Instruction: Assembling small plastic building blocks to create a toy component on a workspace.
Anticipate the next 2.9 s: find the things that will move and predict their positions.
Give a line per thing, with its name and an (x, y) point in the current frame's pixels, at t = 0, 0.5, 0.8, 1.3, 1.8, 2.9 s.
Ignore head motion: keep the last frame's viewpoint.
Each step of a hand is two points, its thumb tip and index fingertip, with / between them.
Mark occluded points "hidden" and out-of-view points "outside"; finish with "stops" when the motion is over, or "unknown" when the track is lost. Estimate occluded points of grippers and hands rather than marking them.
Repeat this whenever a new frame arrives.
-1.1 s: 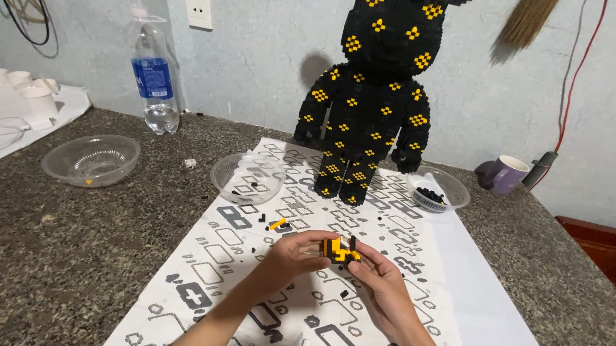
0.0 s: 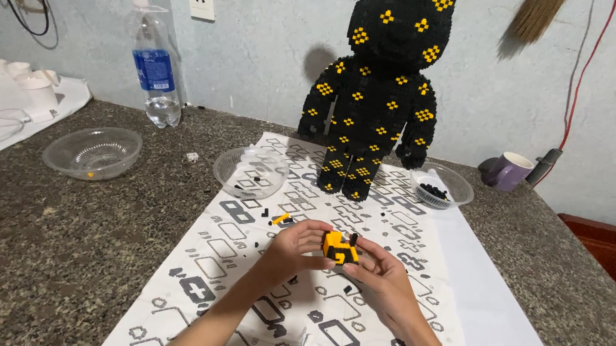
right hand: (347, 268)/(351, 241) (347, 269)/(354, 239) (348, 267)/(353, 240) (355, 257)/(354, 234) (361, 252)/(350, 236) (352, 258)/(354, 240)

